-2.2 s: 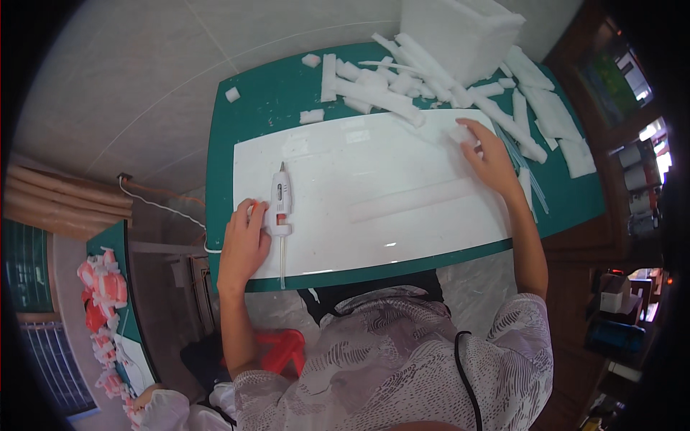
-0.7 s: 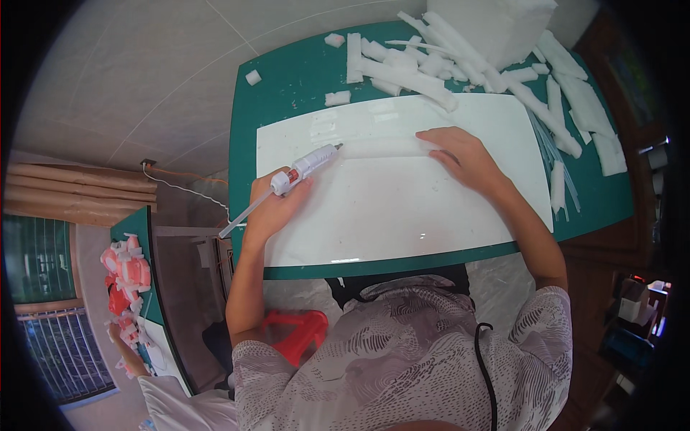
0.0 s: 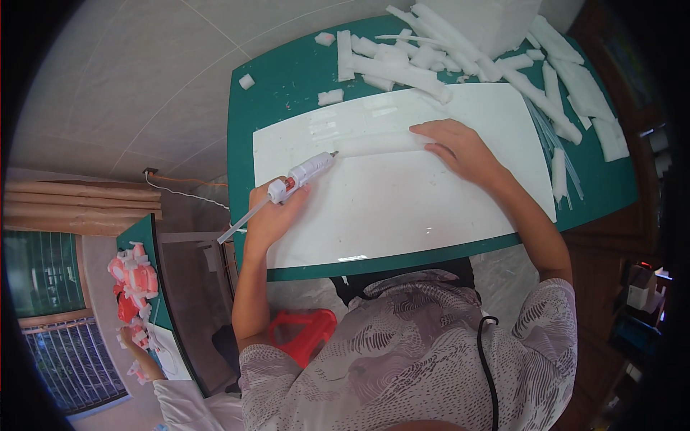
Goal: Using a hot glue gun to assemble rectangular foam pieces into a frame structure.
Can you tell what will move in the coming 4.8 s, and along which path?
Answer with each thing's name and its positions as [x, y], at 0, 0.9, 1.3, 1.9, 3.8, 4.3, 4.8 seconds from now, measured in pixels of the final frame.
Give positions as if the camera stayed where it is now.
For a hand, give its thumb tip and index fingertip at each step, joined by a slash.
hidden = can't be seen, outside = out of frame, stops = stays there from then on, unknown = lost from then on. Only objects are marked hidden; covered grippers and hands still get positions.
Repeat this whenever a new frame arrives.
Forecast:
white hot glue gun: [300, 176] [302, 195] stops
small white foam block: hidden [438, 122] [389, 158] [324, 137] [334, 143] stops
left hand: [305, 188]/[293, 194] [286, 221]/[282, 187] [363, 187]/[368, 143] [319, 147]/[327, 120] [330, 154]/[341, 129] stops
right hand: [429, 147]/[416, 129] [436, 134]/[434, 113] [399, 163]/[383, 142] [399, 157]/[391, 140] [403, 153]/[391, 143] stops

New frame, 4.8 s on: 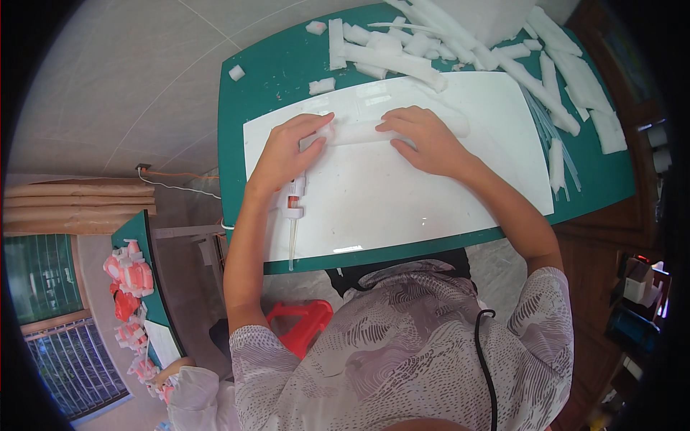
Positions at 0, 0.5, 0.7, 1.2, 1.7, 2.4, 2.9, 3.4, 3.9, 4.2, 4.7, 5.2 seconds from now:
white hot glue gun: [295, 189] [295, 189] [295, 189] [295, 189] [295, 189] [295, 189] [295, 189] [295, 189] [295, 189] [286, 190] [296, 187] [304, 176]
long white foam strip: [391, 129] [391, 130] [391, 130] [391, 131] [392, 131] [390, 130] [389, 154] [398, 179] [402, 143] [400, 148] [401, 142] [404, 143]
small white foam block: [326, 131] [325, 131] [325, 130] [325, 131] [324, 126] [324, 124] [324, 122] [378, 104] [479, 127] [471, 129] [474, 136] [475, 137]

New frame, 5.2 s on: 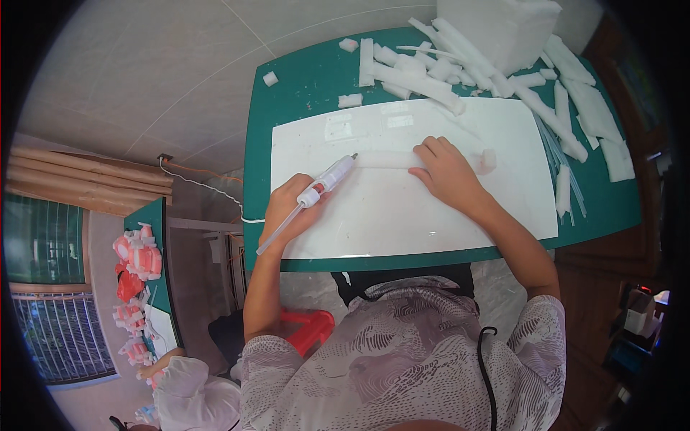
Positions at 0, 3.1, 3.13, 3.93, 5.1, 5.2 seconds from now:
small white foam block: [270, 79] [270, 79] [270, 78] [276, 73] [348, 147] [349, 150]
left hand: [325, 196]/[314, 192] [279, 73]/[278, 62] [272, 73]/[271, 63] [280, 77]/[272, 69] [347, 162]/[346, 136] [348, 165]/[347, 139]

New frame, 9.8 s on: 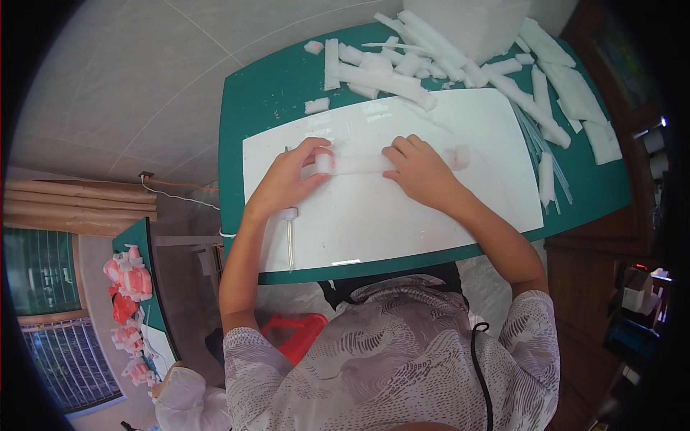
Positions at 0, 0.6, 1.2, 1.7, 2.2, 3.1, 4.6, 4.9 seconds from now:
white hot glue gun: [289, 210] [289, 210] [289, 210] [289, 210] [289, 210] [260, 184] [281, 200] [260, 198]
small white foam block: [461, 155] [463, 138] [458, 137] [457, 137] [460, 145] [457, 153] stops
left hand: [323, 181]/[326, 145] [333, 182]/[327, 132] [333, 179]/[330, 144] [334, 180]/[331, 149] [280, 188]/[277, 154] [264, 201]/[256, 192] [281, 219]/[270, 220] [269, 215]/[266, 207]

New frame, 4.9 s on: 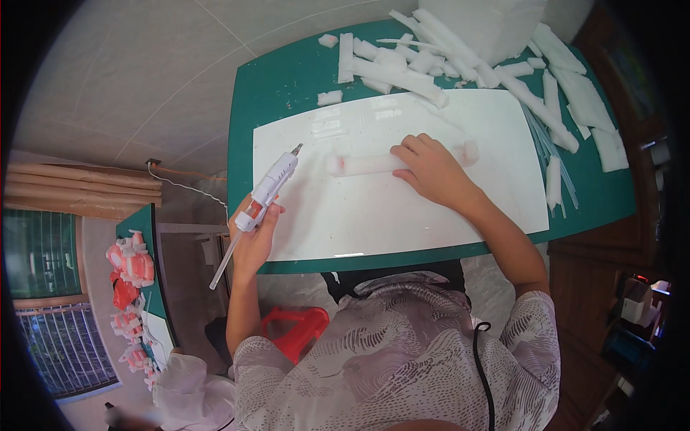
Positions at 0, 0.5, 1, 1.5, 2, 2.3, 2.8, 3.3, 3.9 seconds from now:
white hot glue gun: [271, 185] [273, 188] [274, 191] [279, 193] [274, 196] [281, 197] [284, 175] [282, 177] [282, 191]
long white foam strip: [401, 162] [406, 161] [386, 163] [385, 170] [393, 161] stops
small white foam block: [470, 151] [475, 145] [337, 113] [325, 131] [326, 159] stops
small white foam block: [333, 165] [335, 181] [433, 214] [450, 183] [465, 151] stops
left hand: [278, 203]/[275, 196] [279, 207]/[277, 192] [281, 208]/[279, 193] [285, 210]/[284, 199] [279, 214]/[280, 203] [285, 213]/[284, 208] [286, 194]/[278, 195] stops
right hand: [400, 175]/[396, 154] [410, 169]/[391, 152] [415, 168]/[383, 173] [395, 188]/[377, 174] [410, 164]/[398, 154] stops

